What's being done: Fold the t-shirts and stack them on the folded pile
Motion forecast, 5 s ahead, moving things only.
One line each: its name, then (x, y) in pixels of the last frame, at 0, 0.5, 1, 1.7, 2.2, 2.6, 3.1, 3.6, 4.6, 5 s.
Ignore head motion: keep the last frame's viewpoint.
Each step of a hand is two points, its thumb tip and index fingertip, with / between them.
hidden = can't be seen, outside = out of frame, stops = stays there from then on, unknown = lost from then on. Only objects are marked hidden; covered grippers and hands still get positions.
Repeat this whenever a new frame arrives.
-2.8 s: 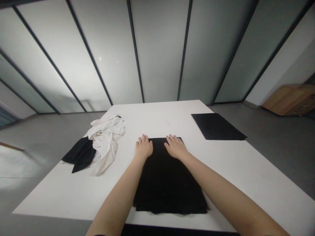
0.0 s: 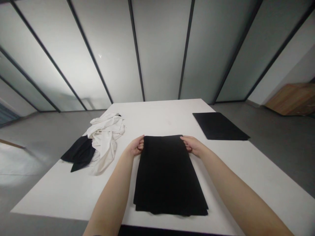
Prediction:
folded black t-shirt: (167, 173) (168, 172) (167, 171) (167, 171) (168, 172) (168, 172) (168, 172) (168, 172) (168, 172) (168, 155)
left hand: (145, 135)/(141, 140) (147, 135)/(146, 140) (148, 135)/(146, 138) (146, 136)/(144, 139) (155, 141)/(159, 137) (160, 144)/(159, 138) (153, 141)/(148, 135) (147, 140)/(143, 137) (149, 141)/(148, 136) (149, 139)/(149, 136)
right hand: (178, 137)/(184, 140) (180, 133)/(179, 137) (178, 136)/(179, 137) (180, 136)/(183, 133) (167, 146)/(163, 139) (165, 145)/(165, 138) (173, 141)/(174, 135) (176, 140)/(180, 136) (183, 142)/(178, 141) (181, 135)/(178, 130)

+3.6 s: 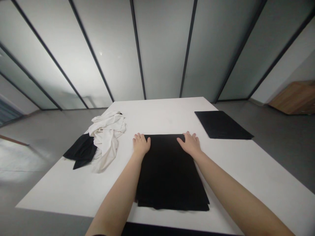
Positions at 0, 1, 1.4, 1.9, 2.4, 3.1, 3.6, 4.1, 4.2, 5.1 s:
folded black t-shirt: (169, 170) (169, 170) (169, 153) (170, 148) (165, 142) (172, 138) (171, 142) (172, 143) (172, 144) (192, 106)
left hand: (148, 139)/(144, 136) (150, 140)/(149, 135) (150, 137)/(150, 135) (152, 143)/(154, 138) (152, 143)/(153, 138) (146, 136)/(146, 133) (142, 133)/(137, 142) (158, 140)/(158, 133) (161, 144)/(160, 136) (146, 135)/(149, 136)
right hand: (177, 138)/(181, 135) (185, 141)/(179, 140) (183, 134)/(179, 129) (183, 138)/(179, 130) (187, 136)/(183, 131) (188, 133)/(187, 130) (190, 134)/(186, 131) (190, 132)/(185, 132) (188, 134)/(183, 134) (208, 93)/(201, 92)

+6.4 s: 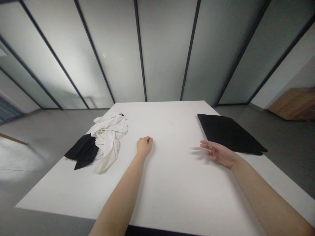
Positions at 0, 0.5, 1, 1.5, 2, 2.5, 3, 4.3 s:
white t-shirt: (109, 137) (109, 137) (109, 137) (109, 136) (118, 133) (120, 132) (133, 136) (175, 145)
left hand: (151, 139)/(152, 141) (151, 139)/(153, 141) (143, 133)/(146, 133) (123, 140)/(117, 138) (126, 135)/(127, 137) (115, 135)/(110, 134) (161, 141)/(163, 133) (153, 141)/(150, 132)
right hand: (206, 144)/(202, 142) (203, 142)/(204, 139) (196, 144)/(193, 144) (196, 146)/(192, 146) (195, 146)/(192, 146) (195, 146)/(192, 146) (195, 146)/(192, 146) (197, 144)/(192, 143)

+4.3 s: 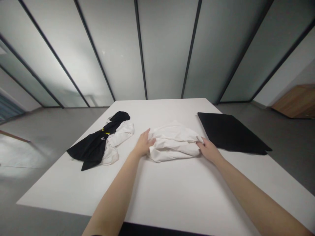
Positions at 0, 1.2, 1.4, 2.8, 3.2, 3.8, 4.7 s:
white t-shirt: (174, 143) (184, 151) (182, 151) (163, 152) (168, 160) (168, 162) (170, 155)
left hand: (152, 139)/(150, 130) (168, 145)/(168, 136) (169, 148)/(171, 138) unknown
right hand: (197, 142)/(193, 141) (200, 136)/(194, 140) (197, 138)/(193, 139) (169, 159)/(167, 143) (170, 158)/(178, 136) unknown

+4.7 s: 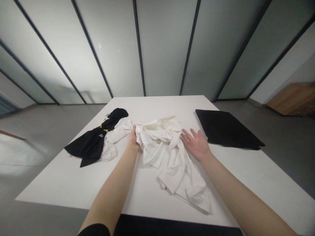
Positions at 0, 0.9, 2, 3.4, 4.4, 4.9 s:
white t-shirt: (168, 151) (170, 141) (172, 145) (176, 156) (170, 144) (171, 146)
left hand: (138, 125)/(143, 126) (129, 126)/(136, 124) (132, 125)/(138, 124) (166, 152)/(168, 145) (157, 132)/(157, 130) (162, 138)/(160, 130)
right hand: (197, 130)/(189, 129) (204, 130)/(206, 131) (203, 130)/(196, 124) (178, 139)/(177, 134) (181, 139)/(182, 132) (177, 141)/(176, 140)

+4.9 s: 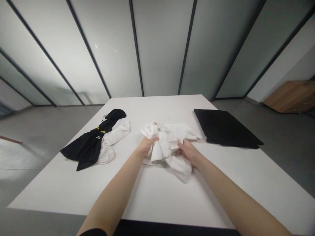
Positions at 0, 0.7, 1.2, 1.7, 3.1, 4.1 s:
white t-shirt: (169, 147) (172, 155) (171, 139) (168, 145) (166, 145) (164, 162)
left hand: (160, 138)/(158, 131) (169, 148)/(169, 143) (144, 133)/(145, 127) (148, 140)/(150, 134) (129, 128)/(129, 129) (134, 133)/(132, 129)
right hand: (175, 141)/(175, 141) (174, 146)/(175, 141) (198, 131)/(202, 127) (186, 138)/(188, 131) (198, 145)/(196, 149) (177, 153)/(180, 157)

